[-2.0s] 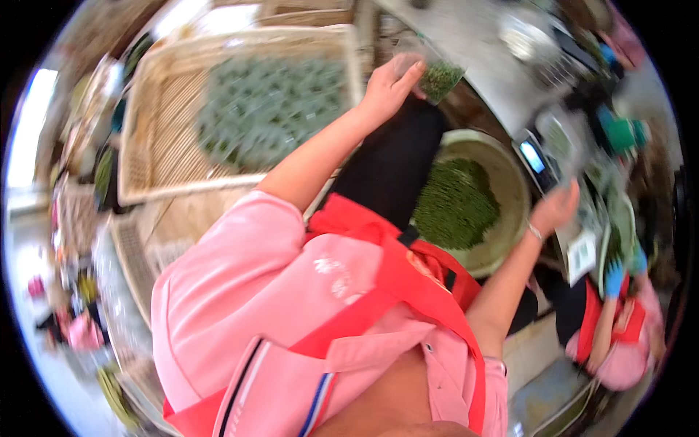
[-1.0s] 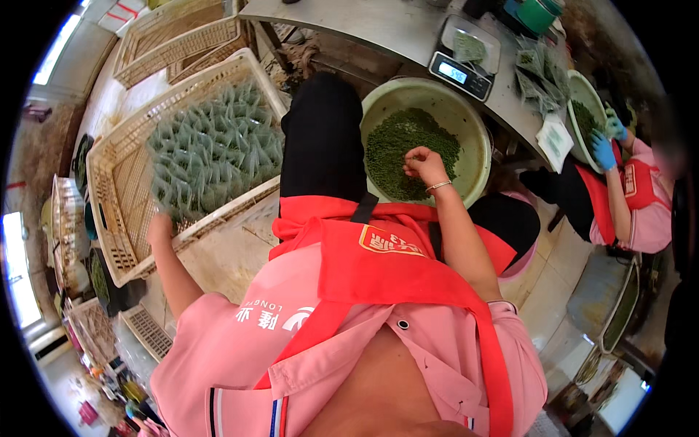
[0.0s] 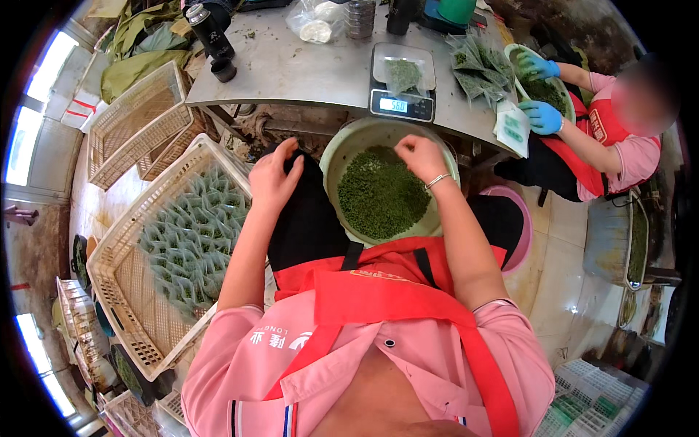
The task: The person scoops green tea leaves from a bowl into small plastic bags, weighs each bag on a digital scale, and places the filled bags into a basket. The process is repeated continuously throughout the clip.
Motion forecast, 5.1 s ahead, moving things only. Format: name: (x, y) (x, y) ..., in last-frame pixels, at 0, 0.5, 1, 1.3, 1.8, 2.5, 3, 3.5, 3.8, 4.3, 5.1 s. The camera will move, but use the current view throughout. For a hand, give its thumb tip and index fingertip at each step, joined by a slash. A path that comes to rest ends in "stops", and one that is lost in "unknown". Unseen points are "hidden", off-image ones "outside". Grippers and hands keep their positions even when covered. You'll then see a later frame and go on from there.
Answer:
small green sprig: hidden hidden (379, 151) (378, 166) (381, 166) (384, 166) (394, 158) (401, 155) (397, 156) (393, 164) (374, 181)
left hand: (298, 158)/(293, 140) (346, 149)/(343, 137) (378, 157)/(379, 143) (377, 167)/(378, 166) (373, 164)/(373, 163) (381, 169)/(381, 168) (377, 166)/(380, 164) (370, 156)/(371, 151) (370, 156)/(370, 151) (372, 162)/(374, 157) (375, 173)/(374, 175)
right hand: (403, 145)/(403, 142) (403, 106)/(401, 89) (383, 147)/(386, 146) (380, 161)/(383, 163) (397, 111)/(405, 105) (386, 163)/(387, 162) (400, 154)/(400, 154) (411, 150)/(409, 151) (412, 154)/(409, 154) (406, 160)/(403, 160) (382, 170)/(381, 171)

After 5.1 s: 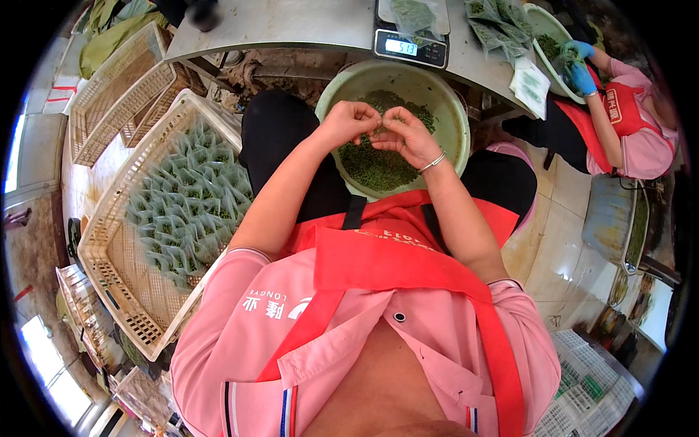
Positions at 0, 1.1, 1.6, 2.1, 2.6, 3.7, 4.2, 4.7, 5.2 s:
small clear bag of green leaves: (413, 15) (413, 15) (413, 15) (413, 15) hidden (351, 38) (340, 47) (346, 43) (354, 41)
small clear bag of green leaves: hidden hidden hidden hidden hidden hidden hidden (495, 38) (485, 8)
small green sprig: (378, 129) (413, 136) hidden hidden hidden hidden hidden hidden hidden
left hand: (379, 121)/(378, 123) (361, 118)/(360, 118) (372, 121)/(370, 120) (363, 99)/(366, 97) (333, 73)/(334, 68) (350, 58)/(340, 36) (335, 59)/(325, 42) (329, 44)/(313, 33) (359, 50)/(332, 37)
right hand: (387, 118)/(386, 118) (421, 128)/(418, 126) (403, 115)/(399, 110) (538, 147)/(543, 142) (434, 110)/(433, 100) (357, 59)/(358, 56) (354, 56)/(340, 45) (469, 43)/(480, 38) (486, 30)/(484, 18)

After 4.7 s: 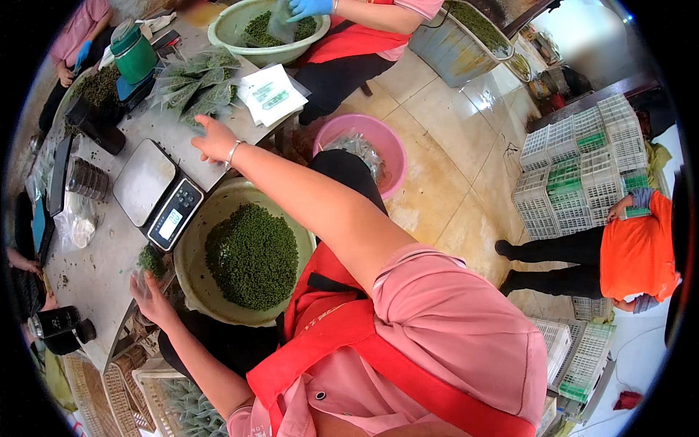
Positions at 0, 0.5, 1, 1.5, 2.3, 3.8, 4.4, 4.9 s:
small clear bag of green leaves: (150, 263) (150, 262) (149, 296) outside outside hidden hidden hidden
small clear bag of green leaves: (205, 107) (158, 128) (147, 193) stops
left hand: (146, 274)/(133, 273) (158, 262)/(141, 267) (139, 309)/(141, 294) outside outside (219, 274)/(219, 272) (228, 275)/(222, 269) (173, 282)/(163, 273)
right hand: (195, 143)/(200, 120) (176, 145)/(167, 135) (230, 262)/(221, 253) (270, 263)/(267, 262) (257, 260)/(254, 257) (218, 240)/(217, 237) (215, 240)/(211, 234) (236, 259)/(233, 257)

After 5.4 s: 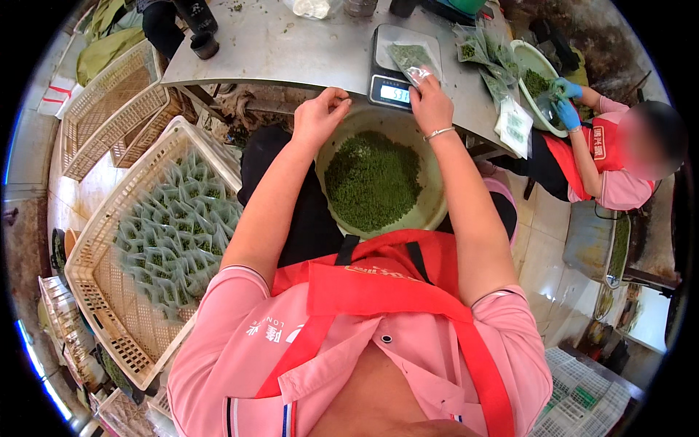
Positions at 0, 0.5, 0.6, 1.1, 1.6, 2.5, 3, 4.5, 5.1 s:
small clear bag of green leaves: (413, 60) (355, 89) (355, 85) (343, 82) (339, 80) (114, 209) (117, 250) hidden hidden
small clear bag of green leaves: hidden hidden hidden hidden (474, 52) (415, 55) stops
left hand: (348, 103)/(343, 99) (350, 104)/(342, 84) (349, 101)/(343, 77) (345, 99)/(332, 80) (346, 91)/(324, 78) (105, 219)/(106, 211) (109, 247)/(108, 250) (369, 145)/(371, 132) (376, 158)/(376, 146)
right hand: (416, 88)/(414, 77) (359, 99)/(354, 93) (358, 102)/(352, 96) (404, 71)/(399, 62) (473, 51)/(485, 47) (370, 206)/(370, 198) (383, 193)/(384, 190) (410, 98)/(421, 84) (387, 149)/(389, 146)

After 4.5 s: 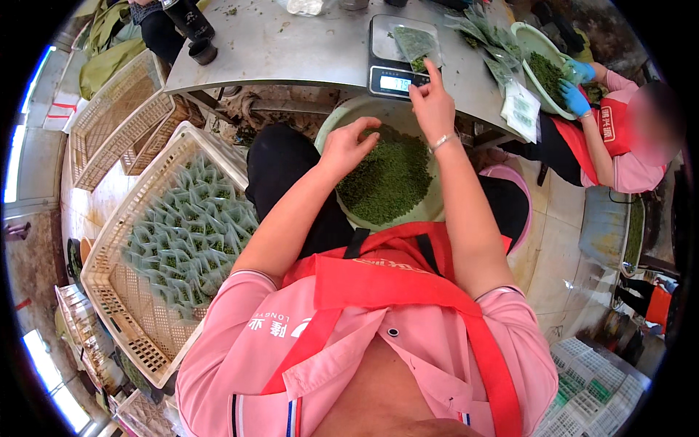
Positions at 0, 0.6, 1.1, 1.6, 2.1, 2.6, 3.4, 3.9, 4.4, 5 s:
small clear bag of green leaves: (414, 45) (414, 45) (414, 45) (414, 45) (414, 45) (414, 45) (403, 38) (346, 77) (337, 75) (333, 78)
small clear bag of green leaves: hidden hidden hidden hidden hidden hidden hidden hidden (504, 70) (467, 37)
left hand: (374, 137)/(375, 124) (382, 150)/(381, 138) (369, 143)/(366, 138) (376, 148)/(374, 136) (379, 147)/(379, 136) (383, 166)/(383, 168) (346, 82)/(335, 70) (347, 91)/(337, 67) (345, 84)/(323, 73) (331, 80)/(319, 77)
right hand: (413, 88)/(423, 72) (393, 140)/(394, 137) (411, 141)/(408, 138) (413, 76)/(415, 69) (388, 139)/(389, 137) (407, 135)/(407, 137) (407, 57)/(407, 54) (350, 95)/(345, 92) (438, 83)/(436, 67) (472, 55)/(469, 47)

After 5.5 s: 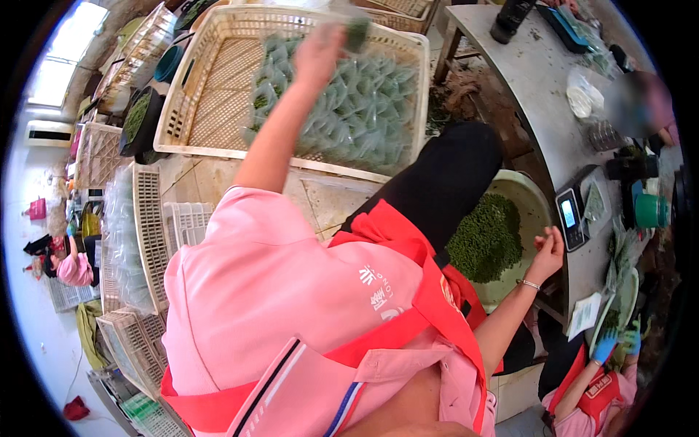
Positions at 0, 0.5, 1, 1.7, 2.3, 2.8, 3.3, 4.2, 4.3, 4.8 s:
small clear bag of green leaves: (352, 33) (240, 58) (271, 39) hidden hidden hidden hidden hidden hidden hidden
small clear bag of green leaves: (594, 203) (594, 203) (594, 203) (594, 203) (569, 176) (558, 180) (555, 170) (556, 172) (554, 172) (549, 171)
small clear bag of green leaves: hidden hidden hidden hidden hidden hidden (625, 267) (587, 262) stops
left hand: (342, 30)/(340, 28) (241, 54)/(238, 61) (284, 35)/(265, 25) (547, 173)/(549, 165) (551, 175)/(564, 157) (535, 181)/(553, 161) (548, 180)/(548, 155) (549, 181)/(547, 154) (549, 181)/(546, 153) (544, 174)/(539, 152)
right hand: (553, 233)/(554, 224) (500, 233)/(500, 227) (452, 249)/(460, 245) (559, 241)/(569, 235) (559, 193)/(559, 190) (542, 194)/(542, 186) (612, 224)/(622, 221) (582, 289)/(585, 283) (593, 290)/(598, 287) (615, 251)/(619, 243)

